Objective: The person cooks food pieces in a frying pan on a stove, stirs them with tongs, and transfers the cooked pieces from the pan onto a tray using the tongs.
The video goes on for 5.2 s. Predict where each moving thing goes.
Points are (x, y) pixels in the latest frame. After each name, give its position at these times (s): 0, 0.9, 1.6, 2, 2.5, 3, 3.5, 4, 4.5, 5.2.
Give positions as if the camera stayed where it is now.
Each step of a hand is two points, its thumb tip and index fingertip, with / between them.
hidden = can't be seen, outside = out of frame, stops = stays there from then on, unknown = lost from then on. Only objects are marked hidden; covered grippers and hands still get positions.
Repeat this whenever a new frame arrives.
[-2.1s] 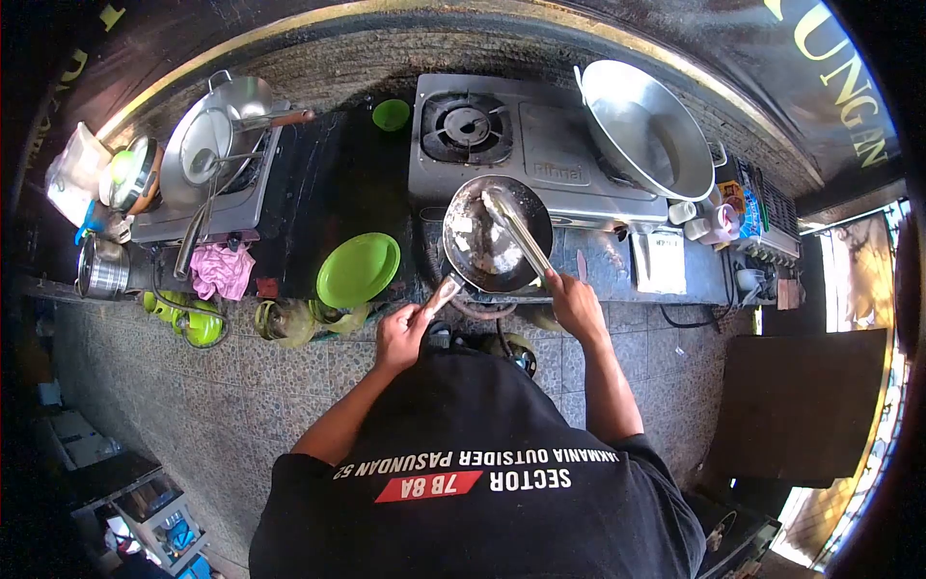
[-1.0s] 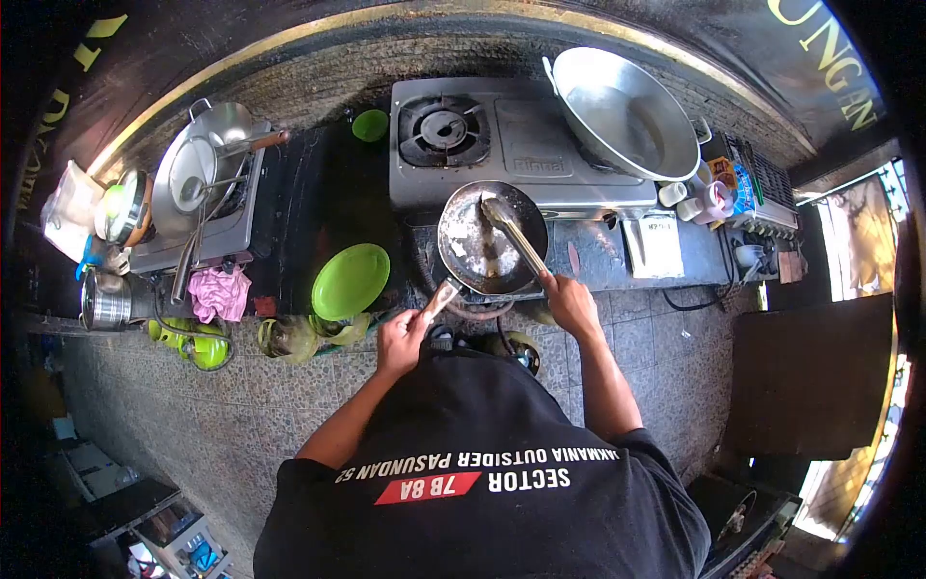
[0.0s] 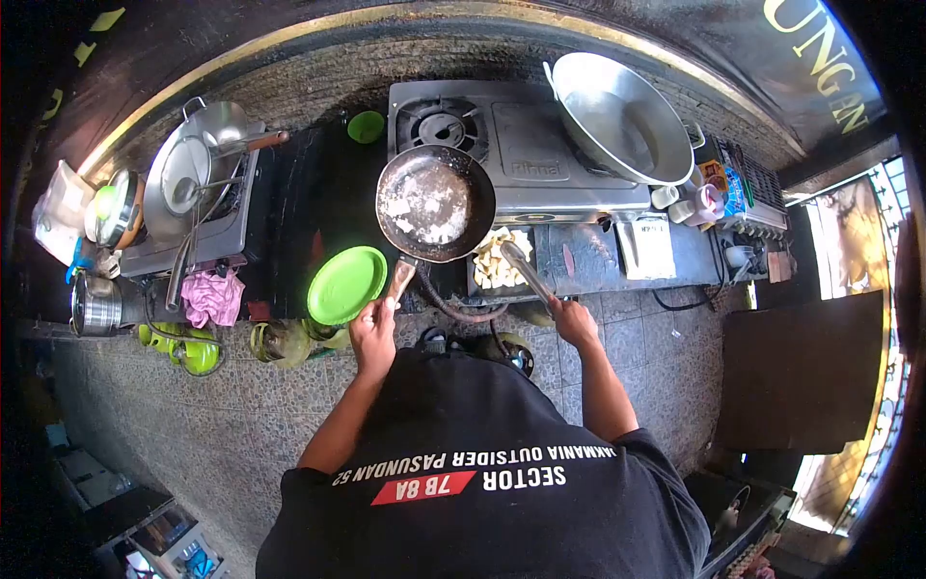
small dark frying pan: (434, 204) (446, 214) (463, 224) (458, 225) (473, 230) (462, 225) (431, 209) (431, 209) (434, 209) (450, 217)
metal tongs with green handle: (531, 275) (567, 248) (507, 267) (481, 251) (486, 238) (507, 240) (525, 272) (527, 281) (544, 269) (505, 241)
pale cooked food piece: hidden hidden hidden hidden hidden hidden (449, 189) (449, 189) (449, 189) (469, 203)
left hand: (388, 299)/(396, 306) (397, 303)/(401, 314) (404, 308)/(404, 317) (402, 309)/(403, 315) (410, 308)/(412, 317) (404, 307)/(405, 315) (385, 297)/(391, 306) (383, 296)/(390, 306) (385, 293)/(391, 302) (395, 305)/(396, 315)
right hand: (554, 296)/(561, 315) (601, 283)/(583, 311) (551, 269)/(572, 289) (528, 267)/(547, 293) (523, 262)/(534, 284) (539, 275)/(543, 293) (552, 299)/(556, 321) (552, 291)/(553, 324) (579, 285)/(585, 320) (541, 272)/(548, 300)

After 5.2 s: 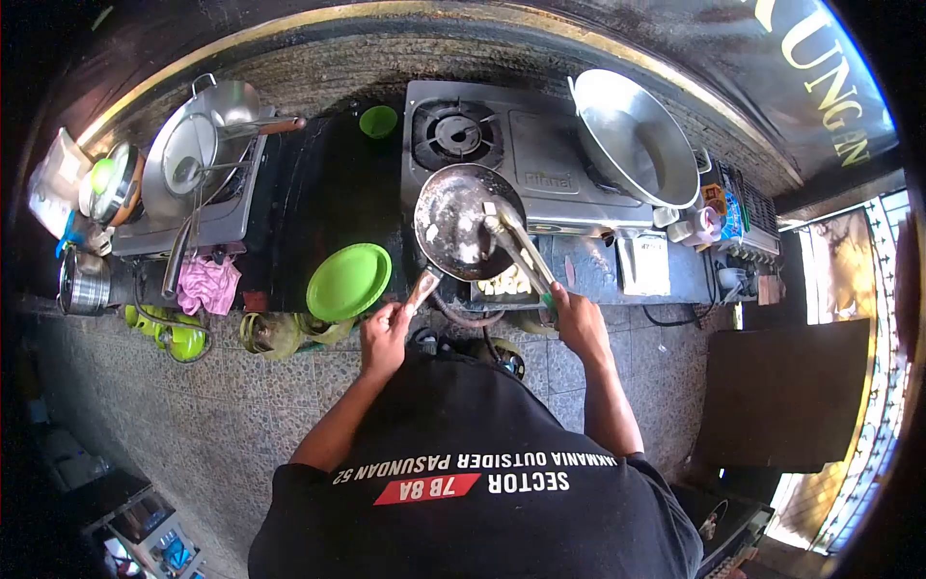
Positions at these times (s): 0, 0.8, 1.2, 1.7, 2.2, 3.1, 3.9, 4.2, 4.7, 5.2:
small dark frying pan: (469, 223) (413, 204) (434, 217) (448, 223) (470, 228) (466, 227) (420, 146) (438, 132) (459, 127) (462, 122)
metal tongs with green handle: (521, 252) (559, 276) (537, 289) (544, 291) (542, 282) (537, 264) (541, 283) (547, 291) (561, 269) (516, 180)
left hand: (407, 308)/(406, 317) (372, 301)/(380, 309) (388, 309)/(395, 318) (402, 312)/(407, 320) (411, 309)/(413, 319) (409, 306)/(412, 316) (377, 224)/(385, 237) (399, 193)/(407, 208) (422, 179)/(428, 194) (422, 197)/(424, 201)
right hand: (556, 285)/(558, 312) (576, 307)/(577, 323) (558, 315)/(562, 330) (565, 313)/(571, 332) (592, 298)/(595, 323) (576, 291)/(576, 313) (567, 305)/(563, 337) (571, 313)/(563, 348) (578, 316)/(563, 330) (535, 229)/(551, 229)

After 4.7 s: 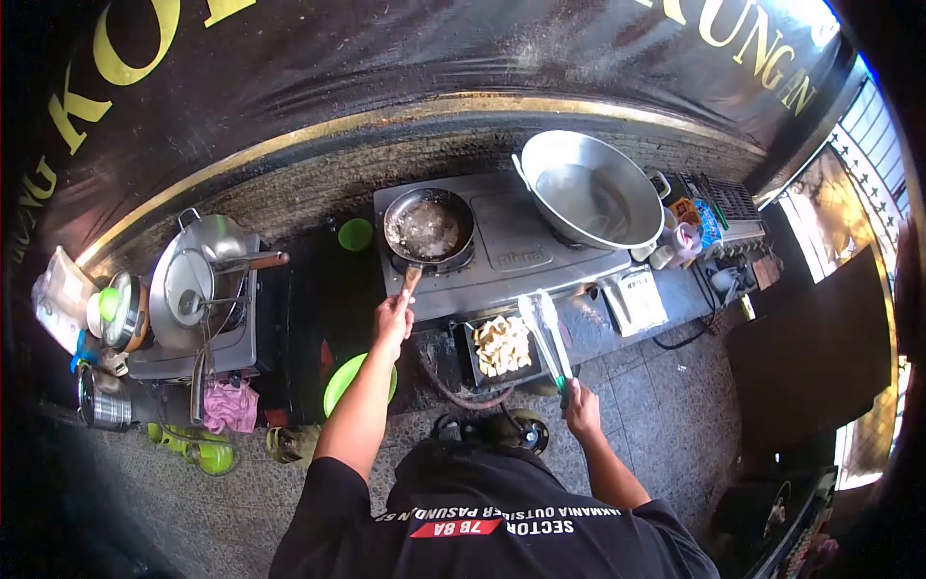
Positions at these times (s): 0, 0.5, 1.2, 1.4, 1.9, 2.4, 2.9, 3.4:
metal tongs with green handle: (548, 340) (485, 273) (446, 239) (444, 243) (464, 249) stops
left hand: (403, 290)/(411, 302) (403, 313)/(407, 315) (649, 516)/(631, 488) (626, 522)/(621, 501) (462, 433)/(465, 431) (447, 408)/(454, 417) outside (766, 570)/(744, 570)
right hand: (573, 379)/(565, 394) (511, 314)/(527, 309) (462, 276)/(484, 249) (468, 280)/(477, 240) (525, 319)/(535, 302) (548, 419)/(555, 411) (537, 406)/(541, 399) (549, 424)/(552, 419)

